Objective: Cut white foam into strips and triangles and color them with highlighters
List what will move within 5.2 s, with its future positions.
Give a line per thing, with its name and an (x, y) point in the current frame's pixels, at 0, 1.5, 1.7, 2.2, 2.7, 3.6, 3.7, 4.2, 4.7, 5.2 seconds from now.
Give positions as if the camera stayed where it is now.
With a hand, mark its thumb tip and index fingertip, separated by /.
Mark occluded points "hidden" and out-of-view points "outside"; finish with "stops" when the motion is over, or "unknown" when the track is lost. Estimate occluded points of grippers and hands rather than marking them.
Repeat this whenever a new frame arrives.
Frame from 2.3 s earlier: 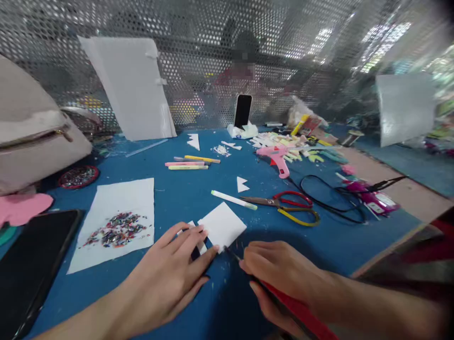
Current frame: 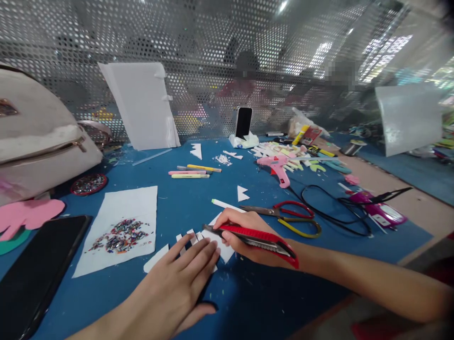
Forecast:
red utility knife: (254, 240) (267, 261) (270, 265) (269, 270) (282, 281) (303, 324) (306, 321) (255, 246) (274, 259) (273, 263)
white foam square: (222, 238) (219, 233) (219, 233) (220, 235) (221, 235) (224, 237) (224, 238) (229, 240) (243, 246) (243, 247)
left hand: (218, 313)/(223, 256) (215, 303)/(222, 253) (215, 302)/(222, 253) (214, 301)/(219, 253) (214, 302)/(218, 254) (212, 293)/(218, 257) (215, 285)/(220, 257) (225, 256)/(225, 226) (225, 268)/(232, 232) (231, 278)/(221, 228)
right hand: (222, 234)/(217, 232) (230, 251)/(240, 255) (235, 257)/(242, 258) (235, 258)/(247, 261) (243, 265)/(255, 269) (260, 293)/(269, 304) (261, 293)/(259, 295) (239, 265)/(224, 225) (244, 277)/(249, 233) (241, 280)/(247, 236)

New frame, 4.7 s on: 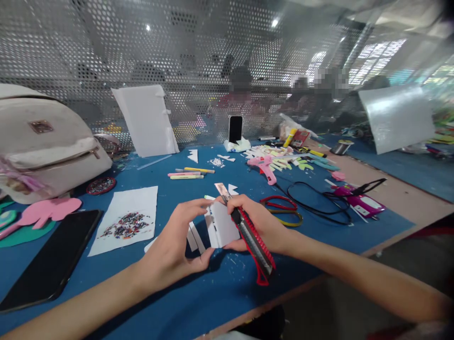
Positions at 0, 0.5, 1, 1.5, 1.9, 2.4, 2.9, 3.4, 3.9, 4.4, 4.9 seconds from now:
red utility knife: (248, 234) (245, 235) (246, 226) (250, 217) (264, 208) (251, 227) (244, 226) (217, 209) (218, 212) (221, 215) (221, 214)
white foam square: (223, 224) (220, 222) (223, 210) (230, 202) (244, 195) (227, 212) (213, 207) (195, 196) (198, 200) (197, 204) (198, 204)
white foam strip: (211, 228) (208, 225) (190, 223) (190, 223) (204, 227) (208, 237) stops
left hand: (209, 243)/(211, 210) (210, 246)/(200, 204) (193, 243)/(179, 207) (195, 236)/(189, 193) (209, 243)/(200, 193) (229, 222)/(221, 231) (207, 208)/(209, 227) (188, 194)/(195, 204) (191, 196)/(192, 209) (190, 195)/(187, 215) (187, 192)/(188, 210)
right hand: (224, 250)/(228, 215) (220, 250)/(225, 215) (221, 238)/(229, 206) (227, 224)/(233, 199) (243, 213)/(250, 192) (226, 235)/(231, 206) (211, 238)/(225, 200) (193, 219)/(200, 193) (198, 223)/(201, 197) (197, 230)/(205, 196) (197, 230)/(205, 197)

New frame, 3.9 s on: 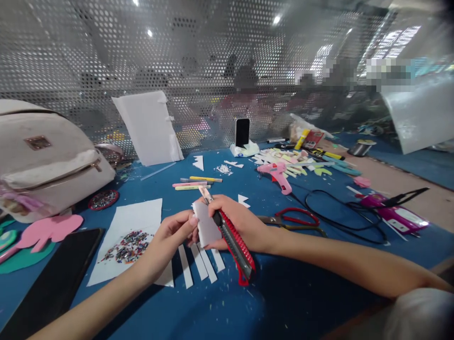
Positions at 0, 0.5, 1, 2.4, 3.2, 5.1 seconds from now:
red utility knife: (230, 237) (235, 243) (234, 241) (245, 242) (237, 249) hidden
white foam square: (206, 222) (206, 230) (207, 229) (211, 228) (207, 240) hidden
left hand: (198, 218)/(199, 232) (197, 221)/(194, 244) (193, 216)/(195, 237) (188, 216)/(184, 241) (191, 212)/(182, 237) (232, 175)/(233, 167)
right hand: (207, 250)/(209, 219) (206, 263)/(214, 220) (207, 262)/(214, 220) (214, 273)/(223, 218) (213, 274)/(217, 233) unknown

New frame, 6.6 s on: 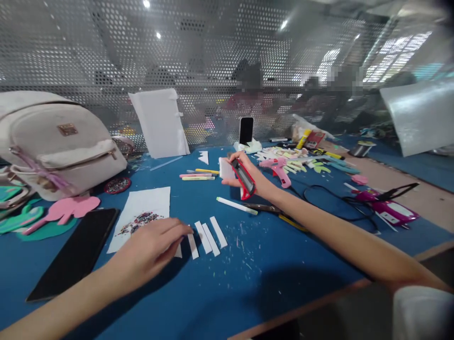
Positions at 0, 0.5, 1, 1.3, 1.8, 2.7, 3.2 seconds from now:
red utility knife: (243, 177) (190, 161) (190, 169) (198, 187) (204, 186) stops
white foam square: (227, 170) (184, 163) stops
white foam strip: (219, 232) (219, 232) (219, 232) (219, 232) (219, 232) (219, 232) (222, 242)
left hand: (177, 237)/(193, 236) (186, 338)/(204, 327) (188, 308)/(204, 303) (181, 256)/(197, 244) (192, 256)/(187, 216) (187, 252)/(192, 218) (192, 258)/(190, 219)
right hand: (222, 183)/(232, 164) (181, 163)/(187, 154) (192, 178)/(197, 173) (199, 193)/(209, 185) (207, 245)/(190, 211) (208, 251)/(197, 209) (200, 264)/(190, 215)

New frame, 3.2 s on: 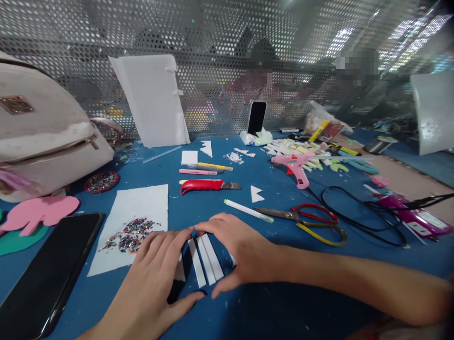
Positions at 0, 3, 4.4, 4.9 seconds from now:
white foam strip: (233, 258) (220, 266) (226, 244) (227, 244)
white foam strip: (213, 257) (205, 274) (205, 274) (217, 254)
left hand: (197, 281)/(195, 233) (199, 337)/(212, 298) (201, 308)/(212, 283) (201, 312)/(211, 283)
right hand: (210, 296)/(195, 228) (210, 296)/(185, 255) (223, 253)/(203, 227) (217, 267)/(197, 232)

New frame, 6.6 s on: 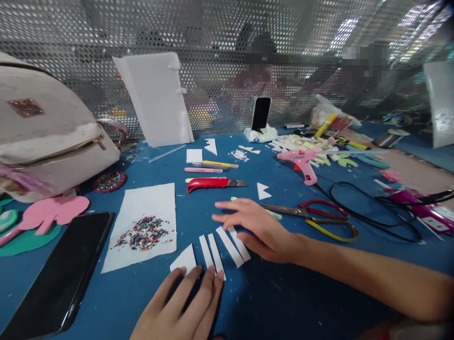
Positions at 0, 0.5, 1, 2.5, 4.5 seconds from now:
white foam strip: (230, 246) (212, 246) (219, 257) (222, 247) (232, 245)
left hand: (219, 323)/(223, 279) (223, 324)/(223, 279) (228, 322)/(225, 277) (211, 315)/(220, 284) (229, 319)/(243, 286)
right hand: (235, 238)/(221, 232) (237, 249)/(216, 235) (230, 261)/(206, 242) (223, 249)/(207, 224) (253, 243)/(234, 247)

